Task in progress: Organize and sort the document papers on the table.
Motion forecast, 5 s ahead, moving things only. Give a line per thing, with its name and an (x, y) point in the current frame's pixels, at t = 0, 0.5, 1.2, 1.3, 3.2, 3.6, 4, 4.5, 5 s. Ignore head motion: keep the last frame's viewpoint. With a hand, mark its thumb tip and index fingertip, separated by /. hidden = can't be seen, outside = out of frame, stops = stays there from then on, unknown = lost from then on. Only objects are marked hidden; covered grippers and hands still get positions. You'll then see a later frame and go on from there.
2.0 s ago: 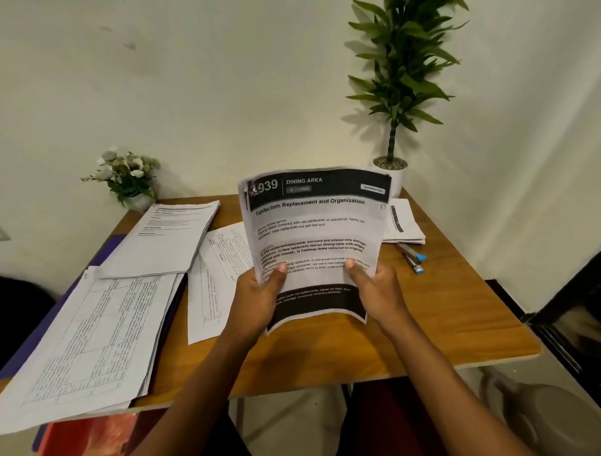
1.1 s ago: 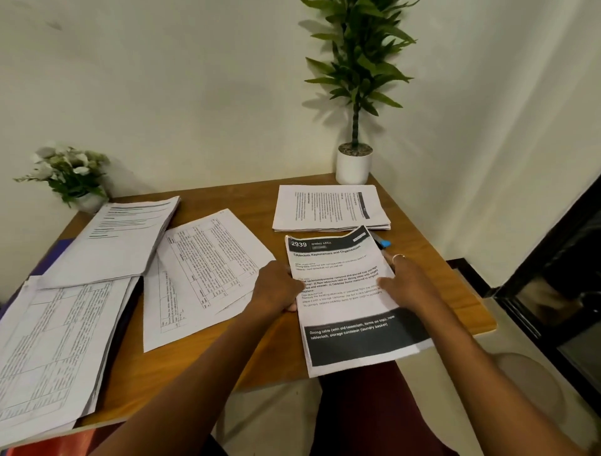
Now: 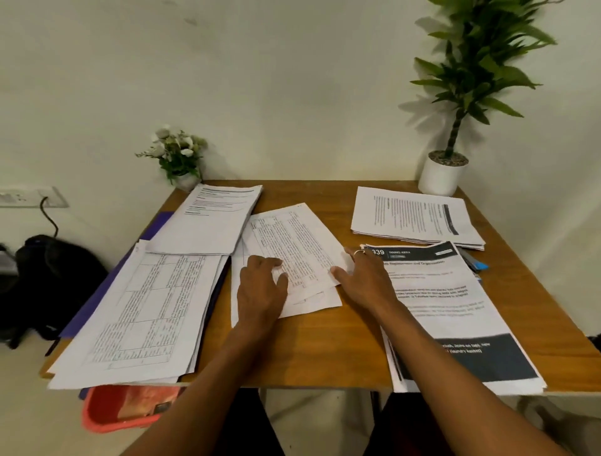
sheet printed with a table: (299, 250) (263, 236) (266, 242) (278, 250) hidden hidden hidden (297, 287) (215, 325)
sheet printed with a table: (291, 303) (291, 303) (291, 303) (291, 303) (301, 265) (302, 266) (303, 268) hidden hidden
left hand: (287, 272)/(279, 263) (287, 276)/(278, 265) (260, 265)/(269, 263) (263, 267)/(273, 266) (265, 273)/(251, 254) unknown
right hand: (329, 268)/(345, 247) (330, 248)/(335, 245) (342, 266)/(335, 254) (340, 254)/(336, 245) unknown

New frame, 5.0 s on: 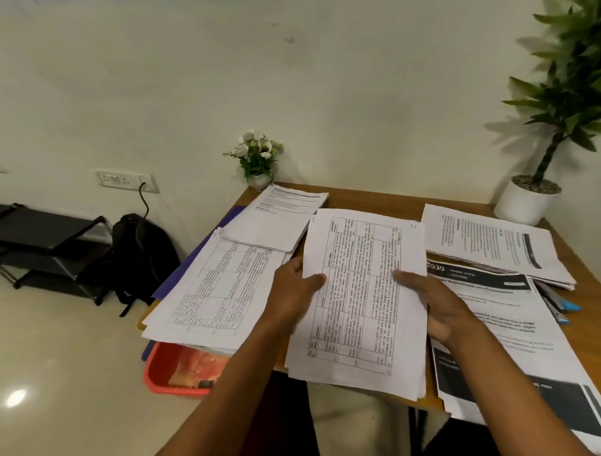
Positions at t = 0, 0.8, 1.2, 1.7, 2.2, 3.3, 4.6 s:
sheet printed with a table: (360, 296) (341, 298) (343, 296) (352, 291) (363, 290) (443, 328) (417, 322)
paper stack printed with tables: (221, 290) (234, 293) (229, 292) (214, 289) (236, 265) (361, 295) (354, 303)
left hand: (324, 272)/(322, 259) (223, 279)/(196, 273) (214, 279)/(202, 280) (190, 277)/(196, 274) (211, 259)/(214, 257) (326, 267)/(329, 261) (332, 280)/(327, 263)
right hand: (391, 279)/(382, 263) (367, 294)/(363, 279) (366, 291)/(363, 273) (376, 291)/(373, 271) (388, 289)/(386, 269) (411, 293)/(405, 281) (398, 275)/(408, 268)

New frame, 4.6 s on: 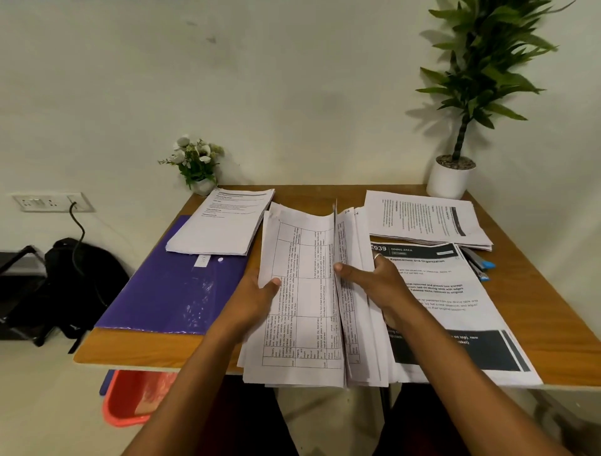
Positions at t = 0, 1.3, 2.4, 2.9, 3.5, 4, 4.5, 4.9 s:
paper stack printed with tables: (302, 293) (307, 242) (310, 241) (305, 248) (298, 259) (211, 296) (173, 313) (176, 316)
left hand: (280, 274)/(275, 259) (275, 260)/(270, 255) (278, 266)/(276, 259) (258, 200)/(264, 199) (265, 277)/(266, 268) (174, 315)/(181, 313) (142, 327)/(139, 321) (174, 308)/(151, 273)
right hand: (337, 260)/(348, 252) (329, 250)/(333, 239) (336, 260)/(338, 248) (343, 203)/(347, 195) (326, 276)/(328, 270) (284, 291)/(284, 275) (283, 300)/(278, 291) (284, 298)/(277, 291)

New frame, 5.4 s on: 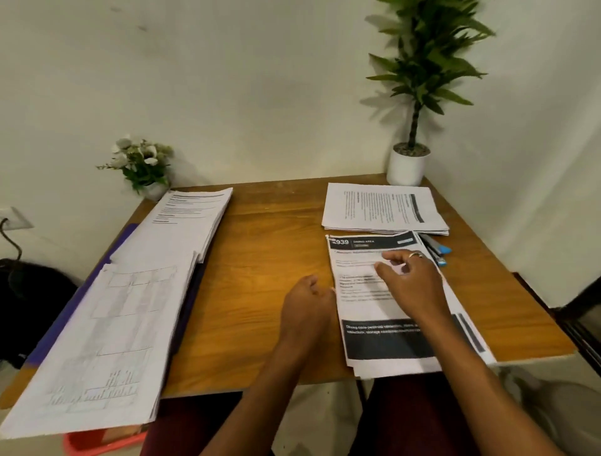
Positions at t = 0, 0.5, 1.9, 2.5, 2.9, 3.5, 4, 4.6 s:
paper stack with black header and footer: (394, 299) (392, 295) (302, 232) (296, 222) (303, 258) (299, 258) (296, 249) (296, 252)
left hand: (331, 289)/(315, 276) (358, 280)/(348, 286) (279, 273)/(275, 266) (277, 264)/(274, 250) (244, 247)/(247, 238) (247, 261)/(243, 251) (246, 271)/(246, 263) (252, 272)/(240, 258)
right hand: (375, 263)/(382, 255) (404, 283)/(424, 262) (335, 272)/(340, 265) (341, 260)/(345, 243) (360, 254)/(375, 242) (353, 257)/(364, 253) (358, 255)/(371, 252) (355, 269)/(363, 260)

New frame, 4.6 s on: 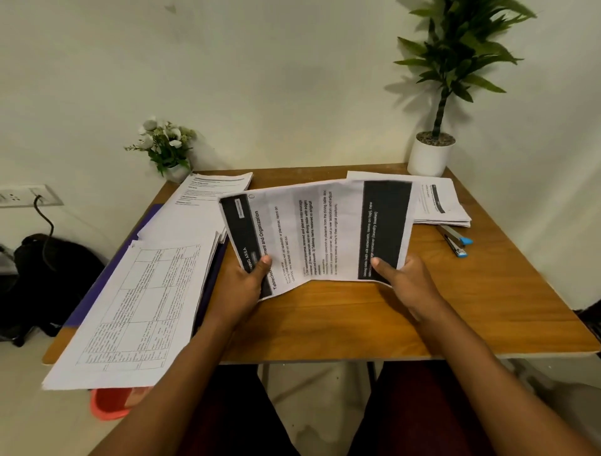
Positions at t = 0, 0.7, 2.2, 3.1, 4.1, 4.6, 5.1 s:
paper stack with black header and footer: (319, 233) (333, 212) (327, 216) (287, 186) (317, 228) (319, 234) (319, 234)
left hand: (275, 252)/(262, 239) (298, 265)/(296, 257) (293, 232)/(294, 224) (287, 230)/(283, 220) (257, 222)/(245, 220) (264, 246)/(255, 234) (266, 253)/(255, 240)
right hand: (375, 255)/(383, 247) (346, 241)/(349, 223) (355, 233)/(352, 226) (352, 242)/(355, 230) (370, 231)/(377, 225) (371, 243)/(375, 238) (370, 250)/(373, 242)

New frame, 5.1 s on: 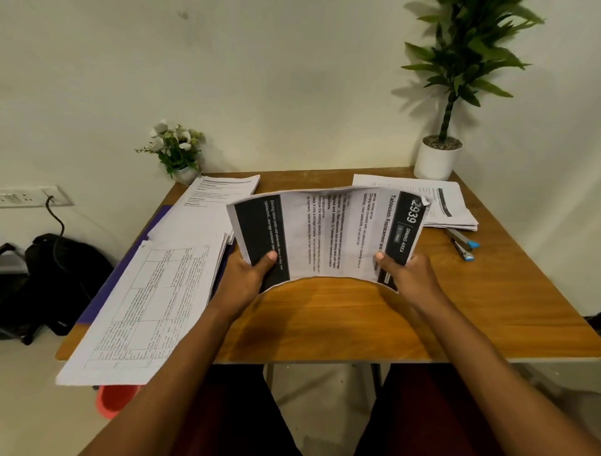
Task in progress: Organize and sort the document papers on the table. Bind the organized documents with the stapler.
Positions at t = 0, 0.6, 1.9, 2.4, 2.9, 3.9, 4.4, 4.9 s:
paper stack with black header and footer: (327, 235) (317, 214) (340, 297) (342, 300) (340, 300) (342, 310) stops
blue and silver stapler: (462, 244) (462, 244) (462, 244) (457, 234) (421, 234) (338, 204) (333, 204) (337, 208)
left hand: (275, 253)/(263, 240) (278, 261)/(276, 251) (311, 266)/(313, 272) (310, 270)/(313, 276) (310, 270)/(315, 275) (313, 270)/(317, 281) stops
right hand: (378, 251)/(381, 243) (385, 233)/(390, 221) (366, 283)/(361, 267) (441, 240)/(461, 229) (418, 229)/(414, 231) (347, 200)/(339, 196) (343, 202)/(335, 197) (347, 207)/(342, 199)

